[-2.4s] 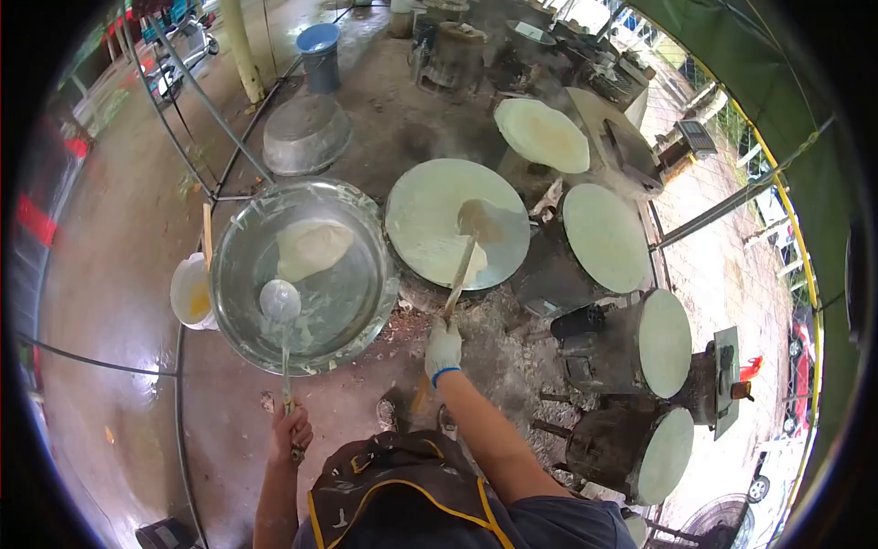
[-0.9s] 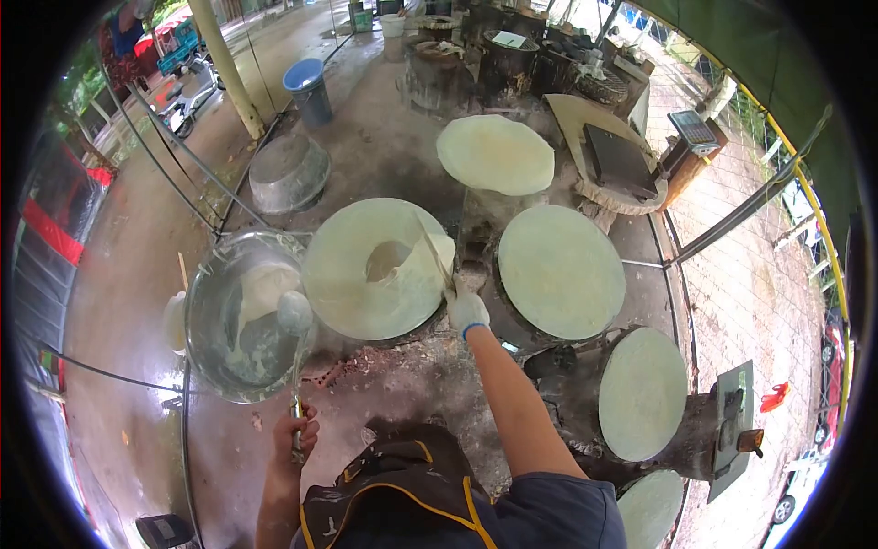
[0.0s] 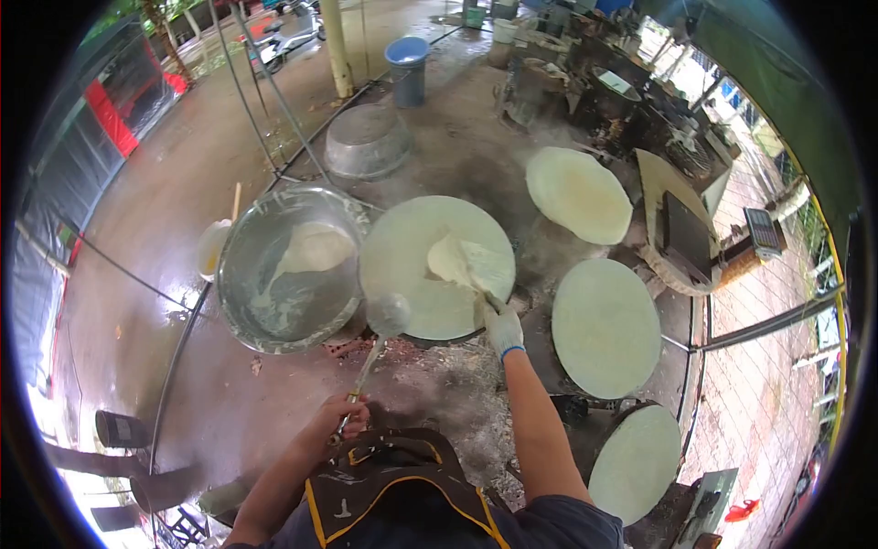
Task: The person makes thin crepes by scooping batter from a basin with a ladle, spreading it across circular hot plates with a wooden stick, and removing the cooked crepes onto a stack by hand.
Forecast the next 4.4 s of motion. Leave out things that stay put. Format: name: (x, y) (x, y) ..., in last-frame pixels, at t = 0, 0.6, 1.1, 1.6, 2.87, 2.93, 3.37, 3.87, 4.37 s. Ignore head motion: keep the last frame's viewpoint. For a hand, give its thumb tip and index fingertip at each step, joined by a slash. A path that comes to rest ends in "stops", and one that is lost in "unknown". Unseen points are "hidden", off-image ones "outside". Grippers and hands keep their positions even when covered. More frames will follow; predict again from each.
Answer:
long-handled metal ladle: (376, 347) (379, 313) (360, 298) (393, 402) outside outside outside outside outside
flat wooden spreading stick: (484, 291) (478, 333) (460, 335) (509, 531) outside outside outside outside hidden
left hand: (362, 406)/(366, 400) (380, 369)/(377, 366) (335, 363)/(337, 360) (354, 431)/(355, 429) outside outside outside outside outside
right hand: (485, 303)/(490, 296) (487, 352)/(485, 343) (450, 364)/(456, 355) (472, 537)/(478, 534) outside outside outside outside outside

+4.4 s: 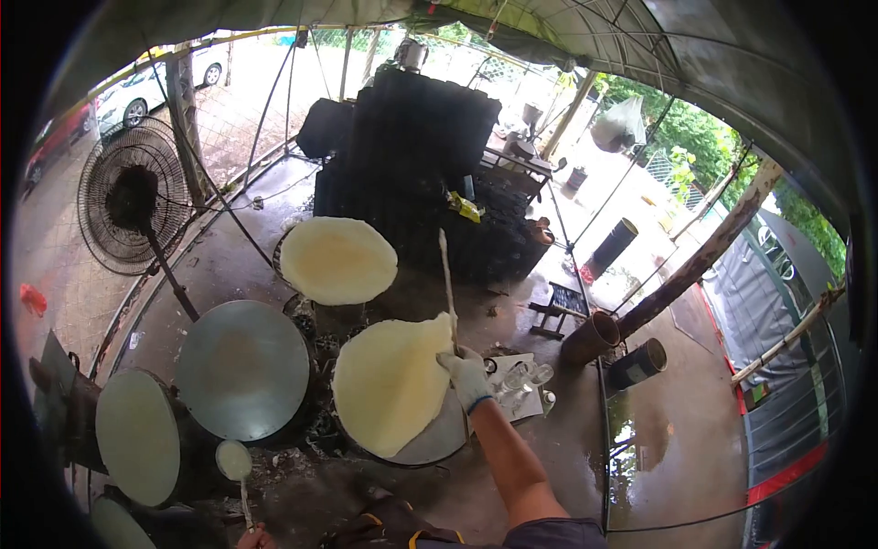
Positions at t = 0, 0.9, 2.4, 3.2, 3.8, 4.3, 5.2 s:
long-handled metal ladle: (243, 489) (210, 499) outside outside hidden outside hidden
flat wooden spreading stick: (450, 299) (333, 195) (294, 279) (248, 283) outside outside hidden
thin round crepe: (391, 384) (347, 288) (336, 258) stops
left hand: (255, 526)/(256, 540) (236, 536)/outside outside outside outside outside unknown
right hand: (441, 355)/(441, 347) (351, 223)/(349, 213) (305, 297)/(311, 275) (278, 311)/(277, 297) outside outside unknown

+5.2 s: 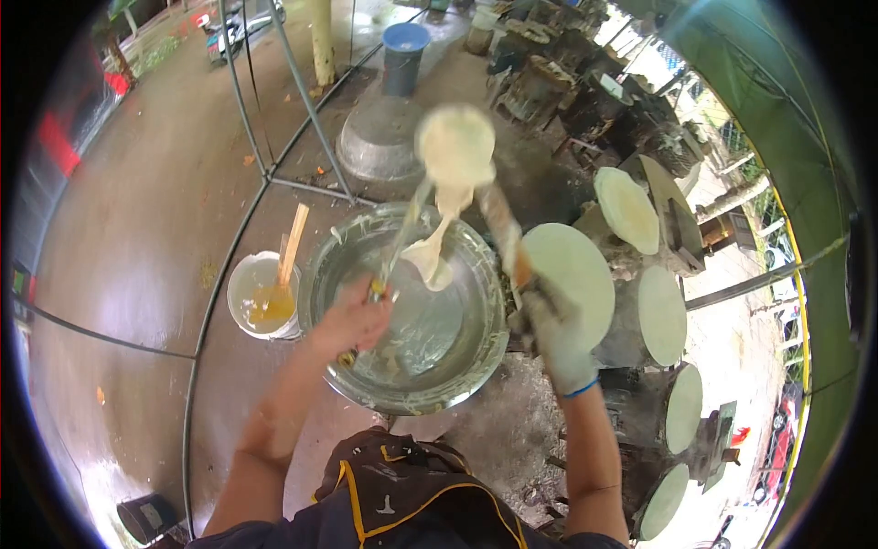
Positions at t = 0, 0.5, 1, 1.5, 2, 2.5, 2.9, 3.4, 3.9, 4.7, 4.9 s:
long-handled metal ladle: (414, 213) (392, 288) (449, 315) outside outside outside outside outside outside outside outside
flat wooden spreading stick: (508, 240) (476, 330) (503, 352) outside outside outside outside outside outside outside outside
left hand: (393, 304)/(388, 298) (380, 339)/(372, 340) (414, 381)/(410, 375) outside outside outside outside outside outside outside outside
right hand: (528, 302)/(524, 282) (486, 354)/(481, 342) (510, 400)/(507, 382) outside outside outside outside outside outside outside outside

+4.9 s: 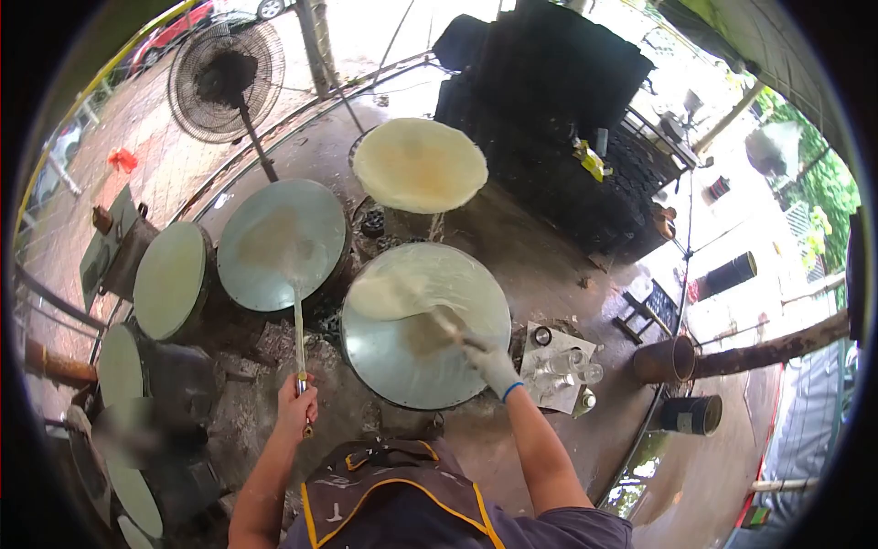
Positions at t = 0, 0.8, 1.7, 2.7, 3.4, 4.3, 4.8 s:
long-handled metal ladle: (299, 316) (355, 397) (349, 401) (202, 424) (308, 481) (324, 460) (338, 456)
flat wooden spreading stick: (446, 323) (457, 338) (430, 374) (386, 411) (445, 431) (472, 386) (485, 385)
left hand: (314, 388)/(313, 379) (345, 471)/(336, 454) (323, 470)/(316, 450) (212, 485)/(214, 472) (319, 542)/(323, 529) (325, 517)/(326, 504) (331, 502)/(337, 496)
right hand: (459, 344)/(455, 337) (476, 346)/(469, 344) (466, 398)/(461, 388) (363, 428)/(363, 421) (450, 469)/(449, 461) (476, 413)/(484, 396) (472, 415)/(478, 402)

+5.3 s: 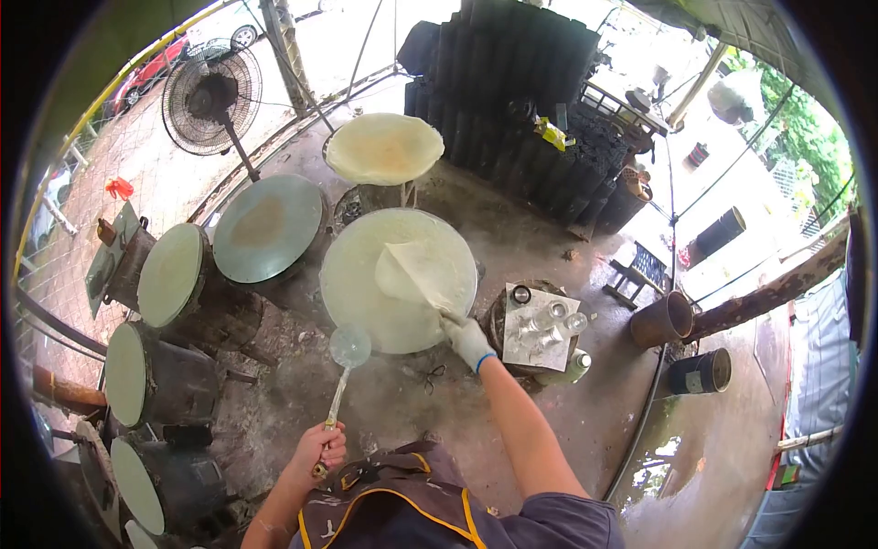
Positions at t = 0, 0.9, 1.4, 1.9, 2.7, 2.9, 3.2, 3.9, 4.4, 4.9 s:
long-handled metal ladle: (342, 382) (326, 332) (237, 247) (271, 203) (235, 191) (228, 192) (220, 200) (190, 210) (158, 230) (144, 270)
flat wooden spreading stick: (425, 292) (446, 324) (383, 289) (292, 227) (282, 220) (272, 217) (259, 205) (245, 210) (267, 191) (242, 216)
left hand: (337, 432)/(340, 426) (330, 396)/(337, 388) (236, 310)/(243, 301) (253, 238)/(256, 231) (212, 225)/(218, 212) (203, 228)/(211, 210) (192, 235)/(200, 220) (172, 258)/(171, 242) (164, 266)/(166, 262) (158, 296)/(158, 294)
right hand: (446, 319)/(445, 313) (440, 358)/(441, 348) (389, 328)/(394, 316) (289, 263)/(302, 253) (274, 234)/(283, 230) (267, 226)/(275, 224) (262, 221)/(267, 219) (259, 217)/(264, 217) (263, 200)/(268, 204) (259, 209)/(263, 217)

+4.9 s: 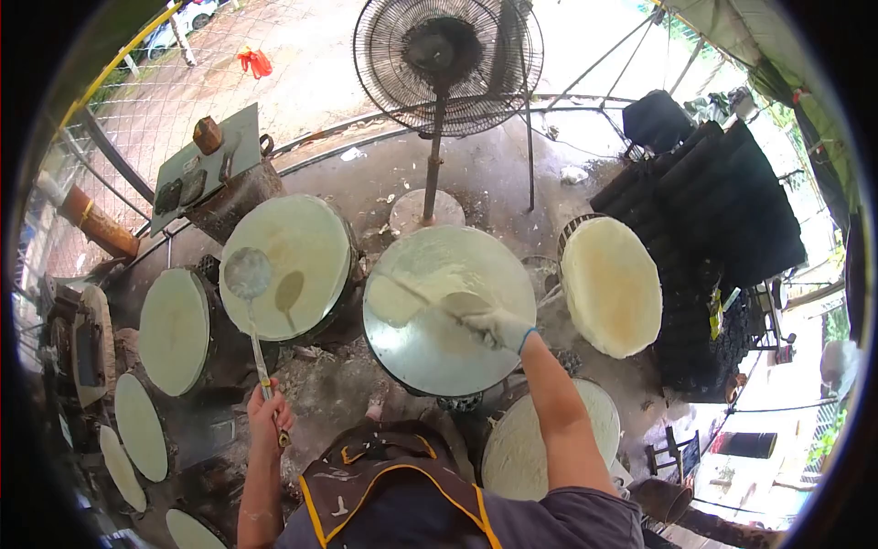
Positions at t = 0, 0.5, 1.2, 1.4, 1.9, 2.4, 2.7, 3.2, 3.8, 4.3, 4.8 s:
long-handled metal ladle: (254, 327) (266, 357) (212, 356) (193, 356) (204, 373) (256, 415) (313, 438) (330, 430) (313, 405) (346, 428) (353, 417)
flat wooden spreading stick: (439, 307) (447, 345) (343, 360) (357, 384) (360, 390) (437, 425) (472, 422) (506, 387) (487, 401) (471, 375) (499, 368)
left hand: (277, 394)/(276, 382) (289, 427)/(288, 413) (209, 419)/(216, 409) (192, 416)/(199, 407) (199, 429)/(205, 420) (254, 471)/(256, 463) (304, 498)/(308, 490) (308, 489)/(312, 477) (290, 456)/(296, 447) (322, 471)/(328, 467) (340, 461)/(338, 460)
right hand: (473, 324)/(468, 328) (491, 365)/(484, 361) (348, 387)/(350, 378) (334, 393)/(338, 385) (349, 411)/(354, 407) (418, 455)/(420, 449) (465, 453)/(467, 448) (492, 415)/(507, 404) (470, 413)/(481, 401) (476, 402)/(481, 387) (490, 386)/(491, 373)

